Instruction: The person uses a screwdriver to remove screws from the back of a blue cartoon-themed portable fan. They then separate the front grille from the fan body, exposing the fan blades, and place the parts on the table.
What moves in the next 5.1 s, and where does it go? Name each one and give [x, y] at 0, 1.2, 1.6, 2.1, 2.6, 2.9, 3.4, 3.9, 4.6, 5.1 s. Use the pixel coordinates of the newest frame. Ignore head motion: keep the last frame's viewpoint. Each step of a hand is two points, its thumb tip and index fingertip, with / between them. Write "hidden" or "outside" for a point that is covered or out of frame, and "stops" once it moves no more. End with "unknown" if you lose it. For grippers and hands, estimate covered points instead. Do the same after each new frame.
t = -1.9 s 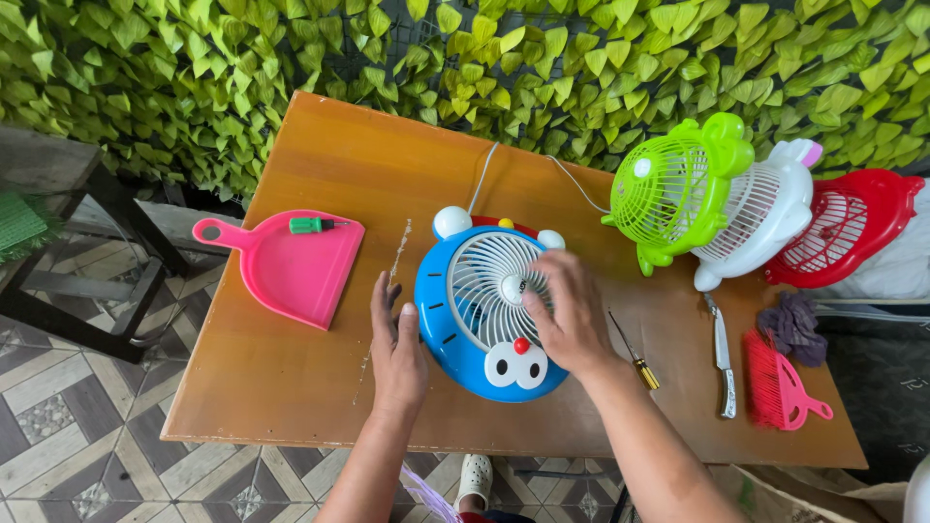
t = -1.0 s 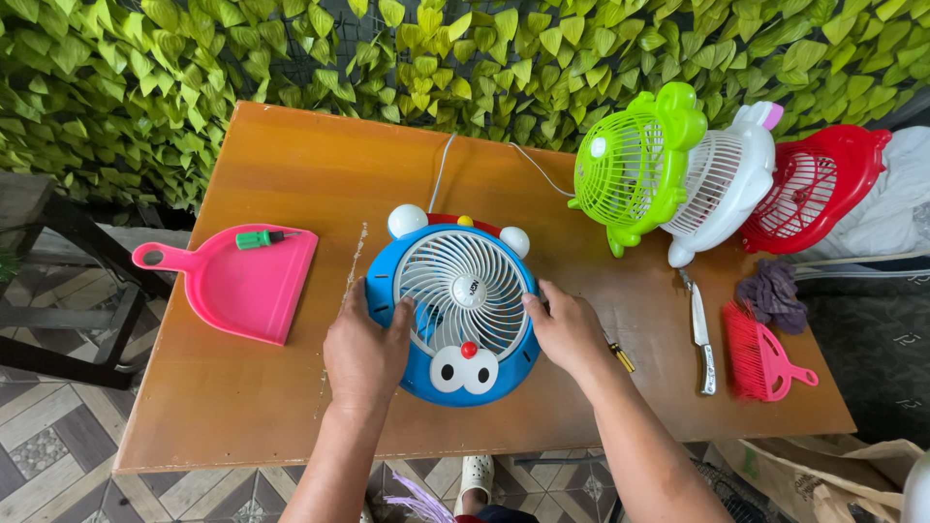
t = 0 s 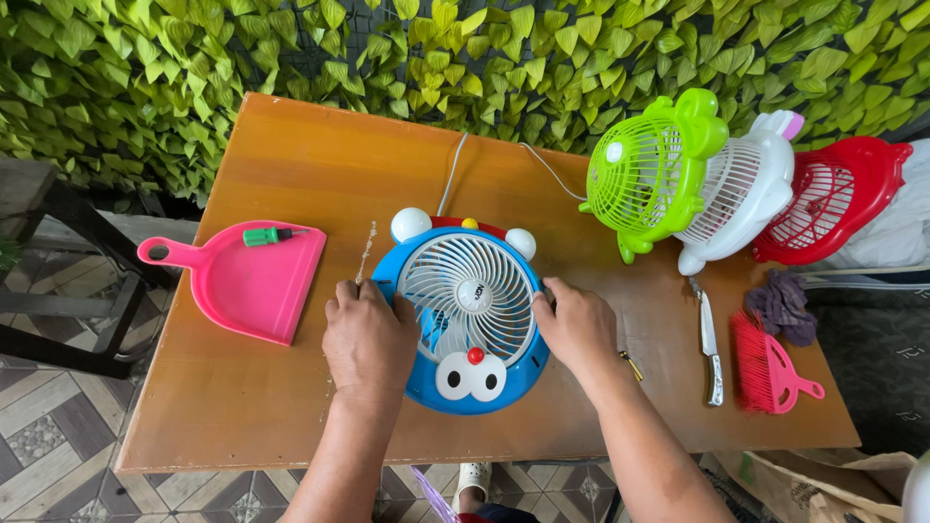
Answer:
blue cartoon-face front grille: [461, 315] [472, 308] [479, 309] [483, 288] [598, 232] [685, 265] [678, 323] [704, 337] [609, 354] [640, 337]
blue fan body with white blades: [461, 320] [469, 316] [475, 317] [460, 327] [475, 304] [494, 312] stops
white dome ear cap: [410, 225] [417, 223] [424, 219] [435, 202] [519, 137] hidden hidden hidden [687, 275] [687, 275]
white dome ear cap: [520, 243] [526, 235] [530, 243] [541, 235] hidden hidden hidden [621, 329] hidden hidden
left hand: [398, 296]/[376, 299] [405, 298]/[387, 294] [413, 289]/[394, 271] [380, 254]/[371, 242] [421, 297]/[394, 258] [479, 316]/[467, 277] [583, 353]/[584, 316] [609, 372]/[606, 340] [584, 373]/[570, 356] [574, 368]/[561, 341]
right hand: [538, 295]/[545, 287] [547, 280]/[551, 278] [470, 423]/[459, 353] [516, 379]/[508, 301] [683, 308]/[673, 224] [794, 340]/[760, 279] [771, 390]/[746, 345] [800, 403]/[767, 359] [665, 448]/[683, 390] [630, 407]/[639, 358]

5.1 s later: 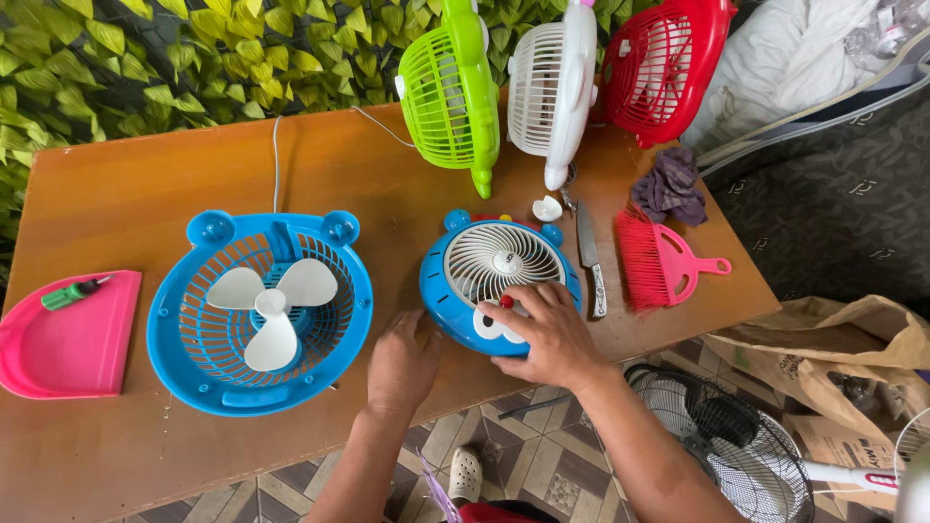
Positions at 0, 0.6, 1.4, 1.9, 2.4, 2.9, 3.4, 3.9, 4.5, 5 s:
blue fan body with white blades: [262, 312] [262, 312] [255, 310] [298, 311] [279, 303] [298, 306] [287, 305] [281, 306] [270, 293] [262, 302]
left hand: [438, 334]/[423, 309] [330, 327]/[327, 314] [233, 363]/[261, 353] [242, 366]/[265, 357] [254, 398]/[290, 374] [283, 374]/[286, 374] [278, 373]/[281, 371] [278, 373]/[281, 366] [250, 345]/[265, 336] [253, 366]/[267, 354]
right hand: [499, 360]/[483, 308] [436, 345]/[439, 309] [245, 413]/[232, 369] [295, 389]/[283, 360] [347, 405]/[353, 372] [413, 330]/[418, 299] [405, 319]/[410, 297] [403, 316]/[409, 295] [395, 350]/[353, 323] [424, 329]/[400, 282]

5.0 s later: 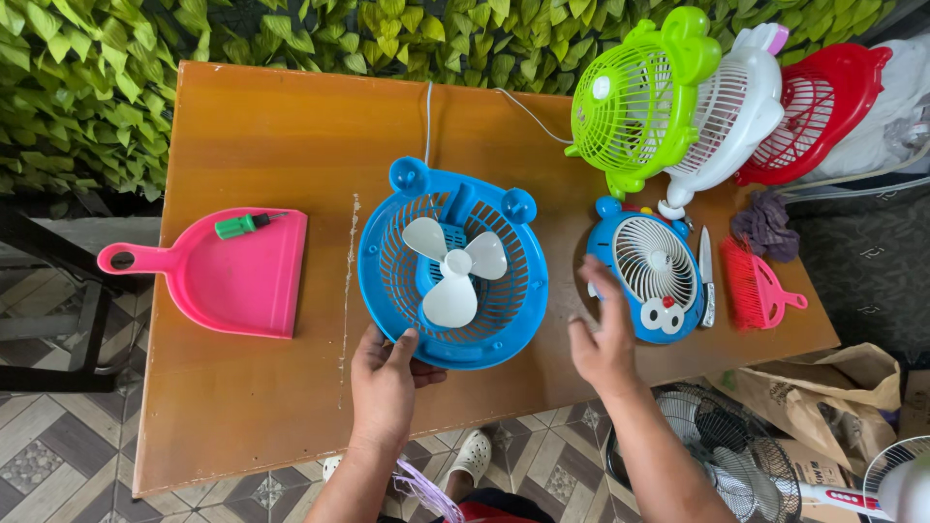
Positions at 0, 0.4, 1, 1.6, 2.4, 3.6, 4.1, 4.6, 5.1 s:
blue fan body with white blades: [453, 267] [446, 255] [462, 267] [455, 273] [493, 272] [485, 223] [449, 233] [454, 251] [444, 255]
left hand: [410, 329]/[417, 319] [396, 313]/[411, 309] [433, 331]/[442, 323] [269, 339]/[281, 340] [389, 310]/[381, 303] [386, 242]/[383, 231] [365, 266]/[366, 256] [357, 279]/[360, 262] [250, 293]/[254, 278]
right hand: [579, 313]/[591, 266] [564, 306]/[561, 282] [540, 342]/[543, 335] [262, 311]/[270, 304] [558, 288]/[548, 283] [562, 257]/[542, 261] [523, 265]/[510, 265] [533, 275]/[525, 280] [512, 258]/[517, 252]

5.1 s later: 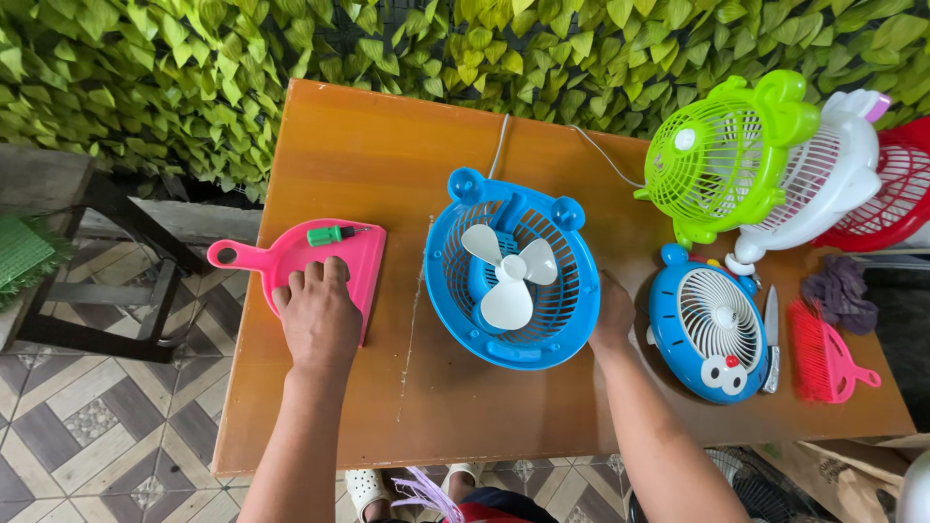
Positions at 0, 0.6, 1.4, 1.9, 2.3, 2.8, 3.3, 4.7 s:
left hand: [332, 289]/[338, 276] [390, 301]/[394, 300] [427, 326]/[436, 338] [417, 319]/[427, 332] [363, 310]/[393, 323] [322, 296]/[338, 302] [524, 357]/[522, 355] [540, 357]/[546, 349]
right hand: [575, 285]/[580, 279] [577, 275]/[573, 278] [596, 276]/[593, 260] [566, 285]/[562, 273] [599, 256]/[601, 255] [372, 278]/[376, 277] [638, 337]/[634, 327] [746, 406]/[736, 403]

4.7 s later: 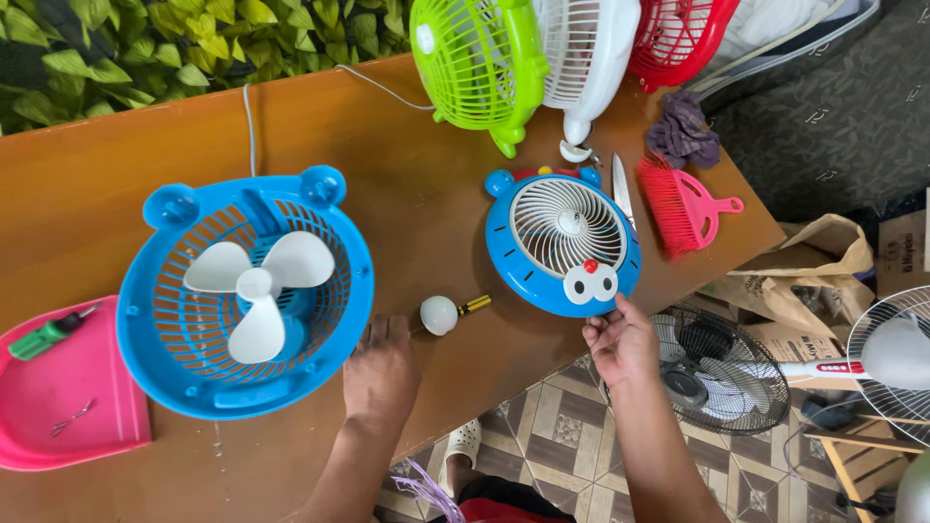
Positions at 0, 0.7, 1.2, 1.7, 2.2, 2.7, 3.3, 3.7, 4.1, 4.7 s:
blue fan body with white blades: [247, 293] [247, 293] [247, 293] [247, 293] [247, 293] [243, 315] [249, 315] stops
yellow and black screwdriver: [464, 308] [470, 318] [476, 326] [520, 294] [293, 341] [244, 357] [205, 396] [219, 392] [218, 387] [262, 363]
white dome ear cap: [439, 314] [427, 319] [449, 262] stops
left hand: [396, 343]/[399, 333] [400, 346]/[403, 336] [429, 350]/[433, 337] [446, 303]/[445, 291] [174, 407]/[187, 385] [222, 390]/[240, 381] [237, 386]/[251, 380] stops
right hand: [622, 293]/[615, 294] [438, 330]/[423, 310] [479, 284]/[472, 263] [550, 289]/[537, 286] [283, 345]/[286, 336] [202, 370]/[207, 367] [159, 413]/[159, 407] [177, 406]/[175, 404] [198, 417]/[197, 391] [196, 405]/[224, 382]

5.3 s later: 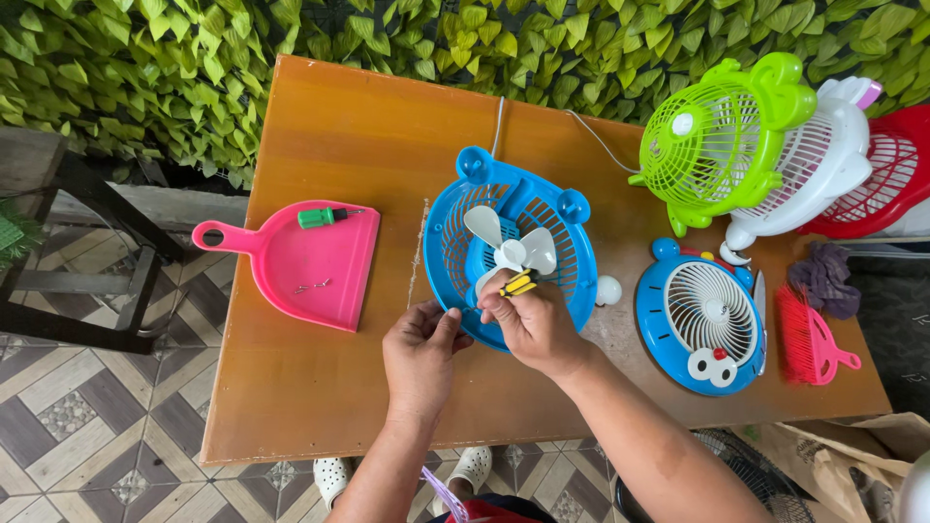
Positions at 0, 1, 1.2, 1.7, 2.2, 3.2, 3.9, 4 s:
yellow and black screwdriver: [507, 289] [543, 268] [528, 276] [524, 287] [533, 301] [561, 286] [503, 309] [499, 296]
right hand: [489, 296]/[489, 302] [514, 277]/[501, 296] [503, 286]/[491, 304] [505, 290]/[499, 307] [498, 295]/[492, 307] [513, 285]/[502, 294] [479, 306]/[480, 311] [480, 301]/[481, 306]

